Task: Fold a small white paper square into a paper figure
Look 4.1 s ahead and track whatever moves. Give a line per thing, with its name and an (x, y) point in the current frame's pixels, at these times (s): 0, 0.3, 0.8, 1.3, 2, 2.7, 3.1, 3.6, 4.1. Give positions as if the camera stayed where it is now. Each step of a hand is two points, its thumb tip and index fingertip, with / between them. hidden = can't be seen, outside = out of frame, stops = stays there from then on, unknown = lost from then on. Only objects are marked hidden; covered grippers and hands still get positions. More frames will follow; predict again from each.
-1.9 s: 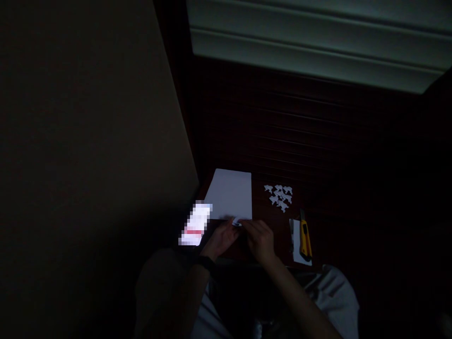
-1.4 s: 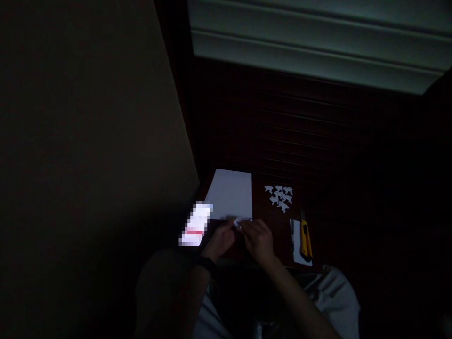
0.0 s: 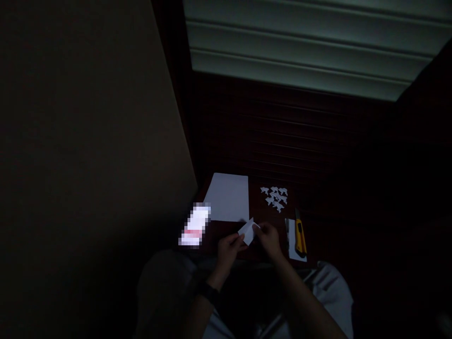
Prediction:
right hand: (257, 225)/(256, 229) (257, 225)/(257, 226) (255, 228)/(255, 222) (254, 229)/(255, 222) (255, 226)/(255, 228) (255, 229)/(254, 228) (255, 227)/(250, 227) (251, 231)/(248, 221) (248, 239)/(243, 228)

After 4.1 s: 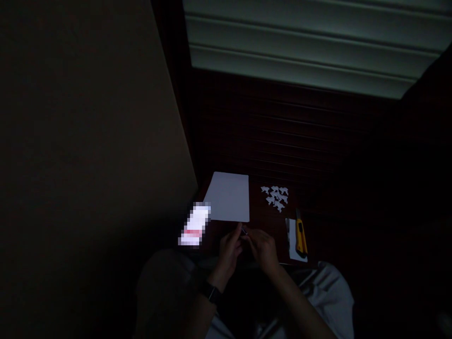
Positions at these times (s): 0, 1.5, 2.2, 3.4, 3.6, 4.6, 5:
small white paper square: (244, 232) (248, 234) (248, 233) (250, 235) (251, 236) (254, 237) (254, 239)
left hand: (241, 229)/(245, 227) (244, 230)/(249, 224) (243, 231)/(249, 226) (245, 235)/(247, 232) (245, 235)/(247, 231) (260, 247)/(256, 237) (261, 249)/(260, 240)
right hand: (248, 239)/(243, 227) (251, 241)/(246, 232) (254, 244)/(246, 233) (259, 237)/(253, 230) (258, 237)/(253, 230) (260, 231)/(260, 232) (262, 228)/(261, 232)

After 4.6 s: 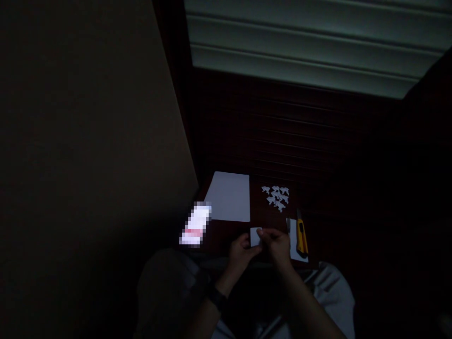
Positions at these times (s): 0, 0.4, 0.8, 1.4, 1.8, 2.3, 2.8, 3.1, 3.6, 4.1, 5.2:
small white paper square: (255, 237) (255, 239) (253, 242) (254, 246) (252, 244) (251, 247) (248, 242) (248, 241) (249, 234) (250, 241) (255, 243)
left hand: (261, 247)/(257, 237) (262, 249)/(261, 240) (261, 246)/(261, 240) (251, 233)/(252, 235) (250, 231)/(251, 234) (251, 230)/(252, 234) (246, 228)/(248, 231) (246, 229)/(248, 231) (243, 226)/(245, 225) (255, 245)/(253, 237) (258, 243)/(257, 247)
right hand: (261, 231)/(261, 232) (263, 228)/(262, 232) (259, 231)/(259, 236) (257, 235)/(256, 240) (256, 239)/(257, 246) (254, 241)/(255, 249) (256, 243)/(256, 250) (256, 242)/(257, 246) (256, 235)/(257, 240) (260, 234)/(258, 236) (257, 231)/(258, 234)

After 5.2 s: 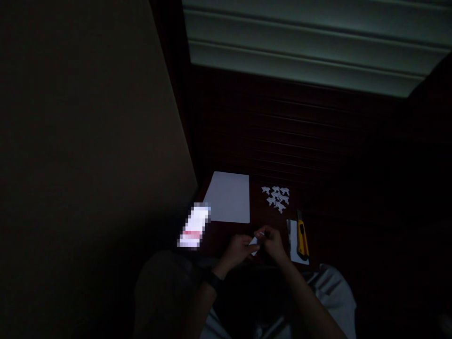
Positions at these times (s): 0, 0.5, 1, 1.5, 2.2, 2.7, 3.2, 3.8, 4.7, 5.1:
small white paper square: (254, 245) (254, 248) (252, 243) (254, 242) (256, 241) (256, 237) (251, 250) (249, 248) (249, 233) (249, 232)
left hand: (258, 245)/(257, 249) (256, 242)/(258, 251) (253, 236)/(256, 242) (253, 237)/(254, 246) (255, 241)/(254, 249) (252, 238)/(253, 246) (249, 234)/(249, 242) (249, 232)/(250, 238) (242, 228)/(246, 233) (246, 232)/(246, 225)
right hand: (257, 233)/(257, 235) (258, 232)/(259, 240) (258, 233)/(260, 240) (260, 231)/(263, 240) (259, 226)/(258, 230) (260, 227)/(259, 227) (254, 239)/(257, 245) (251, 243)/(255, 252) (251, 241)/(252, 226) (253, 239)/(252, 229)

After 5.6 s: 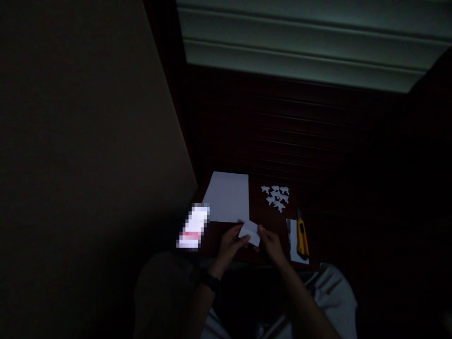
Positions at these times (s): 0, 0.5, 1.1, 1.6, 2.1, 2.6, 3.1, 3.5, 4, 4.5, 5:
small white paper square: (250, 233) (251, 235) (249, 232) (251, 230) (253, 234) (254, 235) (255, 235) (254, 235) (254, 241) (250, 246) (253, 246)
left hand: (248, 236)/(248, 227) (248, 237)/(247, 229) (240, 229)/(241, 223) (245, 235)/(244, 230) (243, 240)/(245, 241) (245, 236)/(250, 239) (245, 244)/(250, 237) (247, 239)/(246, 229) (252, 246)/(246, 222) (244, 232)/(246, 233) (244, 231)/(245, 228)
right hand: (261, 230)/(253, 237) (262, 228)/(259, 236) (259, 236)/(257, 228) (261, 237)/(262, 223) (259, 237)/(260, 224) (267, 228)/(261, 231) (268, 228)/(267, 234) (268, 228)/(269, 235) (263, 229)/(263, 231) (252, 245)/(253, 232) (257, 240)/(254, 235)

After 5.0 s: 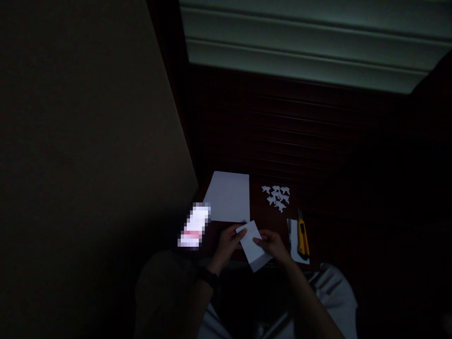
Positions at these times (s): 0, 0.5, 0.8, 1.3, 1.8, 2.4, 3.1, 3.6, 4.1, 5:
small white paper square: (254, 246) (251, 246) (253, 247) (254, 241) (247, 238) (241, 259) (244, 255) (246, 252) stops
left hand: (244, 231)/(246, 227) (241, 233)/(242, 236) (241, 237)/(244, 234) (238, 227)/(239, 223) (245, 227)/(244, 232) (251, 249)/(249, 247) (250, 243)/(249, 242) (251, 243)/(251, 236) stops
right hand: (257, 239)/(255, 235) (257, 242)/(253, 237) (258, 243)/(253, 236) (261, 236)/(256, 231) (255, 241)/(251, 234) (263, 250)/(258, 243) (257, 247)/(257, 249) (257, 237)/(255, 237) stops

